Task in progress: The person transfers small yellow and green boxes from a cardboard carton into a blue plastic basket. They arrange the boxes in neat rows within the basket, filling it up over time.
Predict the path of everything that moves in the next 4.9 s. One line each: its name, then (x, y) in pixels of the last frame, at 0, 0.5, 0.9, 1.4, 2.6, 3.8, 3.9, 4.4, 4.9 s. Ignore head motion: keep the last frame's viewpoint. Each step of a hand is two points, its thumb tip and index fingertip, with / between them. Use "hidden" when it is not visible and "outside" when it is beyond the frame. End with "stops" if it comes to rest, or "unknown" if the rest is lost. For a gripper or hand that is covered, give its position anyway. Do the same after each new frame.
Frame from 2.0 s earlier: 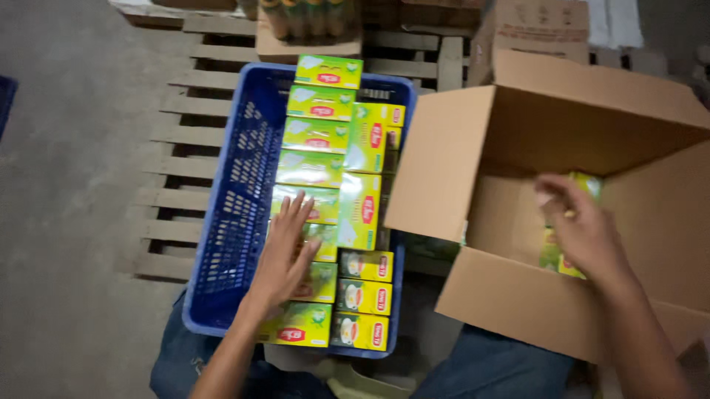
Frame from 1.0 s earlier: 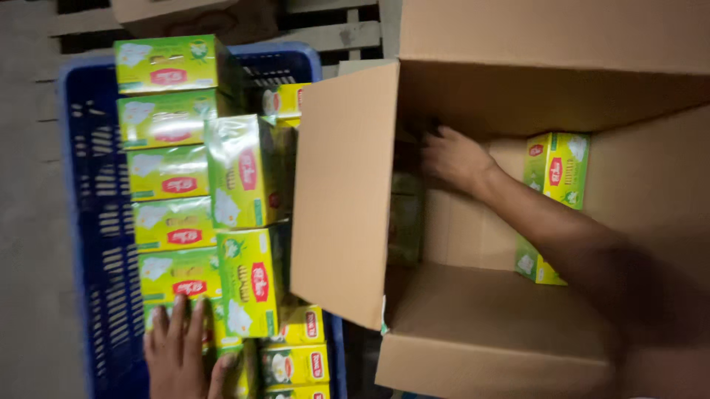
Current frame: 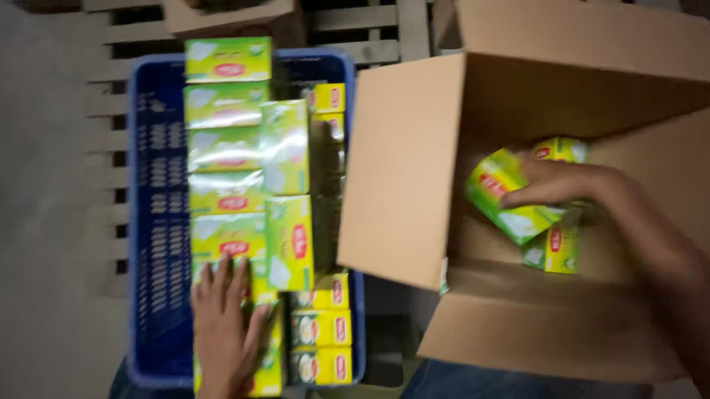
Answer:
yellow and green tea box: (513, 197) (532, 292) (386, 354) (295, 357) (296, 332) stops
yellow and green tea box: (560, 153) (560, 153) (560, 153) (560, 153) (560, 153) (560, 153) (560, 153) (560, 153) (524, 156)
large open cardboard carton: (544, 194) (544, 194) (544, 194) (544, 194) (525, 181) (510, 183) (511, 181) (518, 192) (506, 186)
left hand: (267, 312)/(245, 269) (259, 311)/(241, 277) (257, 312)/(241, 279) (254, 319)/(240, 284) (286, 339)/(248, 284) outside/(299, 340) outside/(303, 352) (416, 339)/(413, 291) (422, 327)/(407, 300)
right hand: (502, 210)/(509, 171) (549, 283)/(518, 201) (384, 388)/(393, 280) (261, 390)/(312, 311) (391, 280)/(399, 283) (377, 314)/(394, 289) (377, 312)/(392, 287) (463, 274)/(452, 247) (518, 167)/(541, 170)

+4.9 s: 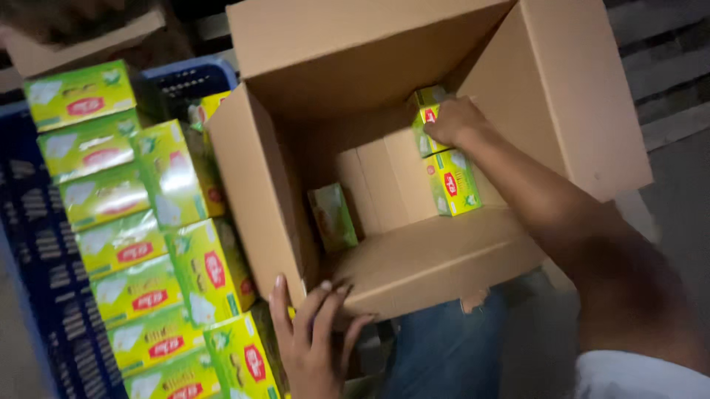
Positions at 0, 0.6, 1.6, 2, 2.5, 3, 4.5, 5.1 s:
yellow and green tea box: (428, 120) (407, 160) (419, 172) (434, 145) (394, 260) outside outside outside
large open cardboard carton: (410, 155) (396, 190) (400, 128) (396, 136) stops
left hand: (366, 321)/(341, 300) (370, 360)/(344, 351) (340, 311)/(333, 310) (361, 317)/(329, 284) outside outside outside outside
right hand: (426, 132)/(448, 129) (387, 167)/(431, 153) (452, 221)/(429, 153) (447, 211)/(468, 126) (395, 340)/(434, 255) outside outside/(250, 354) outside/(250, 352)

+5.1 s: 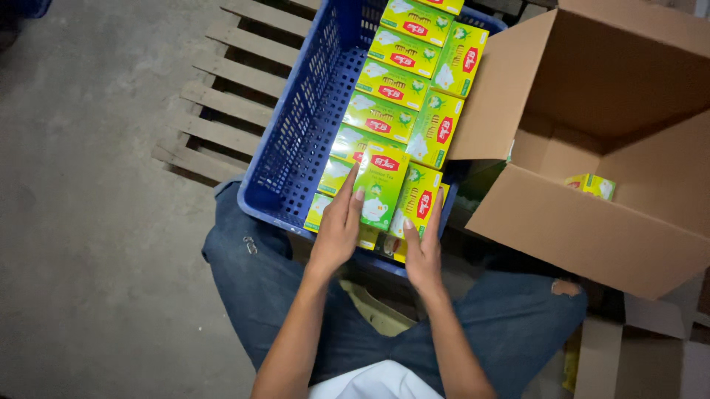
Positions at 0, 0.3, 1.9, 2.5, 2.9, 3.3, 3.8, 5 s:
yellow and green tea box: hidden hidden (487, 192) (585, 115) (418, 137) (365, 159) (343, 81) (402, 110)
left hand: (361, 200)/(361, 169) (336, 193)/(332, 168) (254, 171)/(239, 155) (275, 159)/(261, 139) (357, 195)/(353, 152) (355, 193)/(336, 146) (336, 94)/(318, 63) (396, 117)/(385, 85)
right hand: (411, 224)/(441, 193) (442, 243)/(457, 215) (510, 206)/(494, 183) (593, 132)/(612, 78) (408, 159)/(447, 111) (370, 186)/(393, 141) (406, 203)/(401, 192) (416, 165)/(454, 143)

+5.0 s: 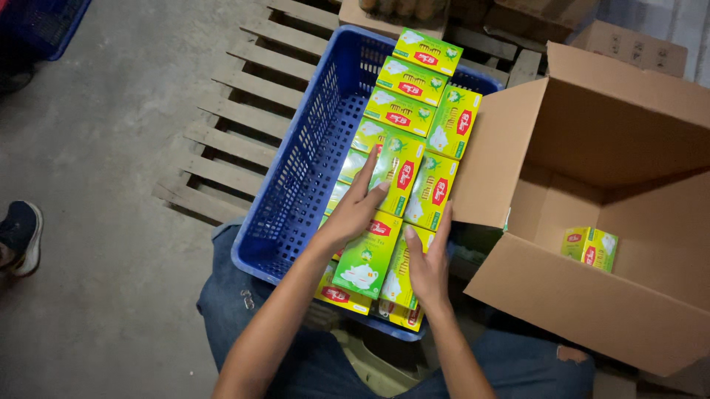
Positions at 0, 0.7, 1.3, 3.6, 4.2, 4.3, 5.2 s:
yellow and green tea box: (590, 247) (590, 247) (590, 247) (619, 177) (491, 216) (442, 237) (357, 116)
left hand: (387, 185)/(377, 150) (383, 188)/(378, 166) (277, 198)/(275, 183) (276, 210)/(254, 191) (302, 229)/(298, 198) (326, 253)/(323, 210) (357, 126)/(331, 86)
right hand: (409, 231)/(448, 205) (404, 232)/(451, 209) (577, 278)/(569, 271) (608, 220)/(640, 192) (504, 239)/(519, 202) (457, 258)/(466, 222) (386, 258)/(397, 225)

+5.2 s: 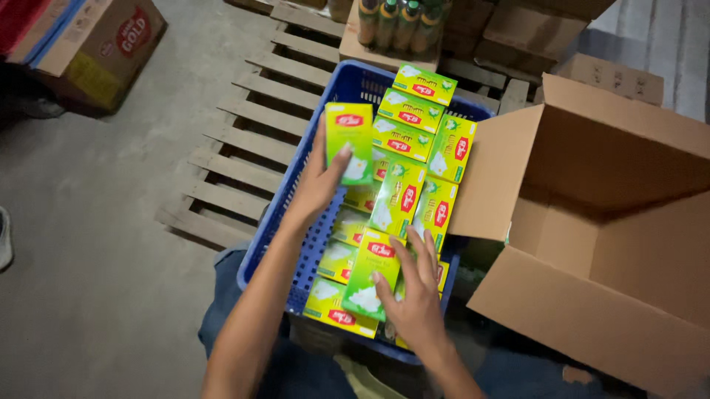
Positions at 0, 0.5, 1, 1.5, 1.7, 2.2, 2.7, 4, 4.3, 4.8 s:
yellow and green tea box: (349, 144) (409, 119) (419, 127) (420, 123) (420, 123) (420, 123) (420, 123) (417, 116) (404, 120) (424, 122)
left hand: (349, 154)/(325, 116) (406, 121)/(394, 95) (395, 133)/(392, 119) (386, 160)/(398, 133) (391, 163)/(401, 134) (392, 168)/(398, 141) (400, 180)/(394, 145) (389, 133)/(392, 120) (376, 127)/(385, 121) (402, 136)/(409, 118)
right hand: (380, 281)/(390, 248) (372, 277)/(388, 235) (422, 259)/(437, 234) (455, 195)/(468, 178) (447, 196)/(464, 179) (425, 185)/(443, 161) (418, 191)/(442, 165) (407, 167)/(420, 137) (431, 169)/(444, 142) (430, 180)/(442, 157)

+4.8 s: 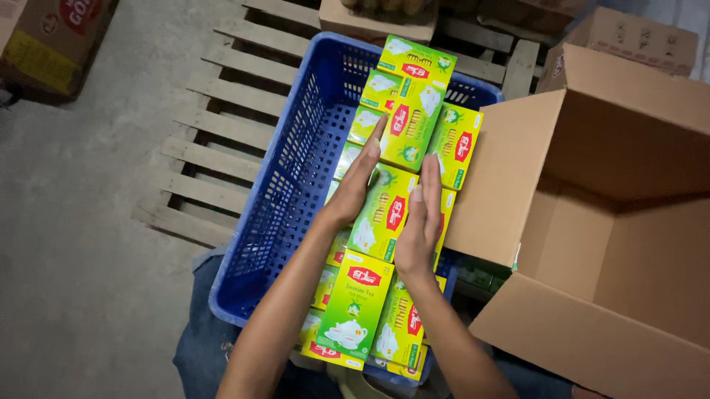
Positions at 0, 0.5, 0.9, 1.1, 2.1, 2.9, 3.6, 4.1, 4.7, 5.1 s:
yellow and green tea box: (355, 304) (355, 304) (355, 304) (345, 308) (334, 301) (350, 307) (358, 305) stops
left hand: (381, 148)/(392, 117) (367, 164)/(382, 136) (322, 274)/(322, 244) (360, 358)/(317, 293) (317, 337)/(314, 287) (308, 292)/(346, 240) (328, 270)/(352, 223) (335, 200)/(356, 163) (361, 177)/(373, 147) (356, 180)/(367, 146)
right hand: (418, 196)/(434, 164) (423, 199)/(436, 173) (392, 312)/(394, 289) (371, 358)/(379, 312) (370, 371)/(383, 337) (421, 305)/(433, 269) (407, 310)/(439, 265) (427, 221)/(444, 189) (409, 189)/(433, 163) (414, 194)/(435, 165)

